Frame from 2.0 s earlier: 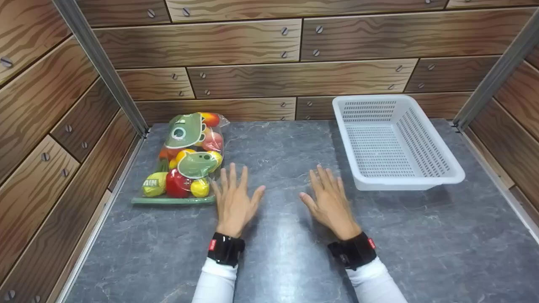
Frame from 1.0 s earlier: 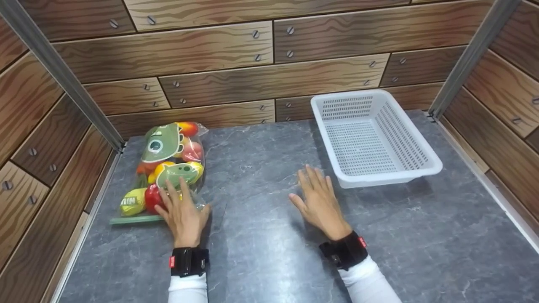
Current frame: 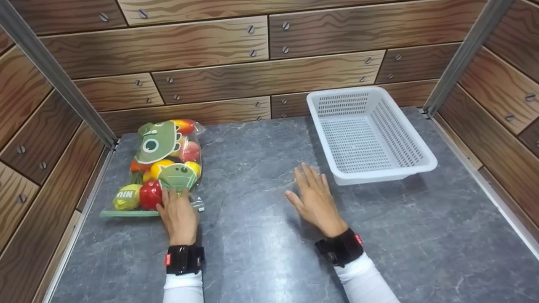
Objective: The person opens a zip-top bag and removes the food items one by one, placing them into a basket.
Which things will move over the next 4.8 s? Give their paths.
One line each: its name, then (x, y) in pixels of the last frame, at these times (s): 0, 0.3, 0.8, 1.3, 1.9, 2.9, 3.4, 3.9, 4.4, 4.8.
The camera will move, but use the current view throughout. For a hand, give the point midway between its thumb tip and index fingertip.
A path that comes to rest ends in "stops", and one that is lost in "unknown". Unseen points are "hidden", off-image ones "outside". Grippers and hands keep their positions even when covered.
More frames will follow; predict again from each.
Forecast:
clear zip-top bag with green dinosaur print: (163, 167) (166, 169) (175, 174) (193, 177) (222, 178) (233, 174) (250, 169) (249, 172) (247, 171) (246, 177)
pale yellow-green pear: (127, 198) (131, 199) (144, 208) (170, 215) (198, 216) (223, 215) (222, 201) (220, 211) (217, 212) (219, 219)
small bright yellow pear: hidden hidden hidden (228, 200) (255, 201) hidden hidden hidden hidden hidden
red bell pepper: (151, 194) (154, 198) (168, 205) (190, 206) (217, 204) (239, 193) (241, 187) (239, 191) (235, 189) (236, 197)
left hand: (198, 200) (202, 201) (215, 200) (236, 195) (265, 193) (278, 197) (280, 198) (283, 199) (272, 197) (286, 199)
right hand: (299, 183) (300, 183) (300, 183) (294, 185) (282, 199) (293, 195) (297, 205) (293, 198) (294, 195) (291, 198)

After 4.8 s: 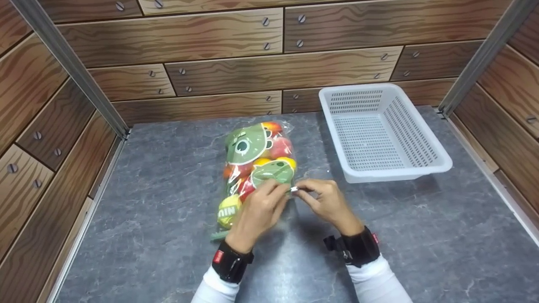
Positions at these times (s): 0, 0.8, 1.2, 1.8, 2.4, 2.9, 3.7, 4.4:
clear zip-top bag with green dinosaur print: (257, 171) (256, 171) (263, 164) (273, 159) (282, 155) (282, 157) (279, 165) (279, 170)
pale yellow-green pear: (229, 211) (226, 214) (236, 209) (246, 193) (255, 177) (255, 176) (270, 188) (270, 188)
small bright yellow pear: hidden hidden hidden hidden (306, 173) (306, 177) (310, 183) (314, 188)
red bell pepper: (247, 190) (247, 194) (253, 181) (274, 184) (281, 173) (282, 178) (290, 189) (290, 189)
left hand: (296, 195) (300, 195) (290, 195) (273, 188) (251, 182) (255, 181) (269, 198) (270, 210)
right hand: (301, 193) (301, 195) (316, 185) (334, 174) (349, 168) (345, 175) (306, 192) (312, 179)

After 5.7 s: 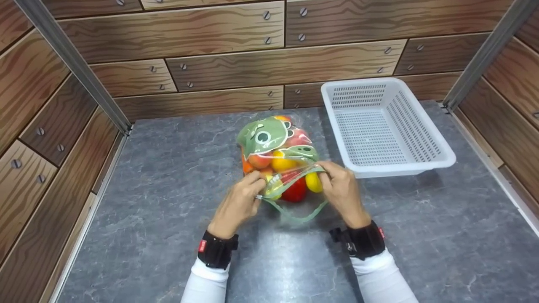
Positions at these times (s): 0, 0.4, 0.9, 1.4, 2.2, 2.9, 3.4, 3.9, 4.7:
pale yellow-green pear: (272, 187) (272, 187) (272, 187) (272, 187) (272, 187) (281, 164) (284, 160) (281, 166) (280, 171)
left hand: (266, 197) (271, 187) (272, 185) (270, 188) stops
right hand: (324, 170) (329, 172) (320, 195) (304, 194) (285, 187) (283, 184) (281, 189) (287, 189) (286, 190)

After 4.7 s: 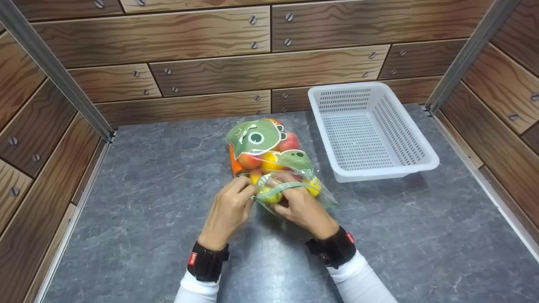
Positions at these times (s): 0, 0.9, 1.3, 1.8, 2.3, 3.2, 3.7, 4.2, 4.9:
pale yellow-green pear: (269, 192) (288, 199) (306, 200) (338, 176) (359, 161) (354, 157) (347, 160) stops
right hand: (276, 197) (299, 202) (318, 198) (351, 179) (374, 166) (361, 160) (356, 165) (357, 161) (306, 204)

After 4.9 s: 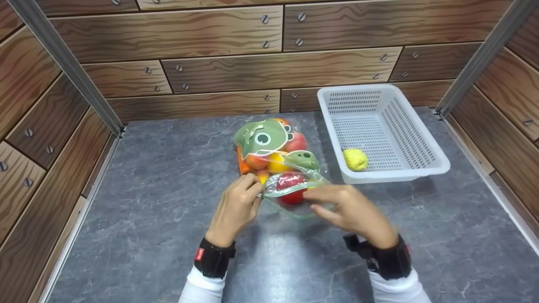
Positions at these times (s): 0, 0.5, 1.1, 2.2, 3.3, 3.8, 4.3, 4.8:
small bright yellow pear: hidden hidden (312, 190) (315, 196) (358, 170) (375, 153) (377, 155) (377, 160)
right hand: (314, 204) (313, 205) (317, 199) (324, 202) (365, 175) (381, 156) (382, 158) (383, 163)

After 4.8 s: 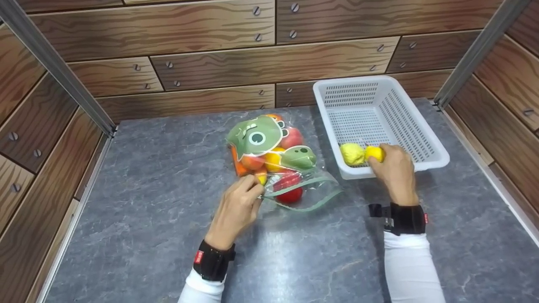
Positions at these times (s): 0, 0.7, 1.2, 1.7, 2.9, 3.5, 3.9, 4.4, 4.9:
small bright yellow pear: (375, 154) (387, 159) stops
red bell pepper: (288, 188) (288, 188) (288, 188) (288, 188) (289, 189) (295, 192) (298, 194) (306, 200) (317, 191)
right hand: (381, 157) (374, 153) (324, 197) (303, 188) (300, 186) (303, 186) (306, 189) (314, 194) (330, 188)

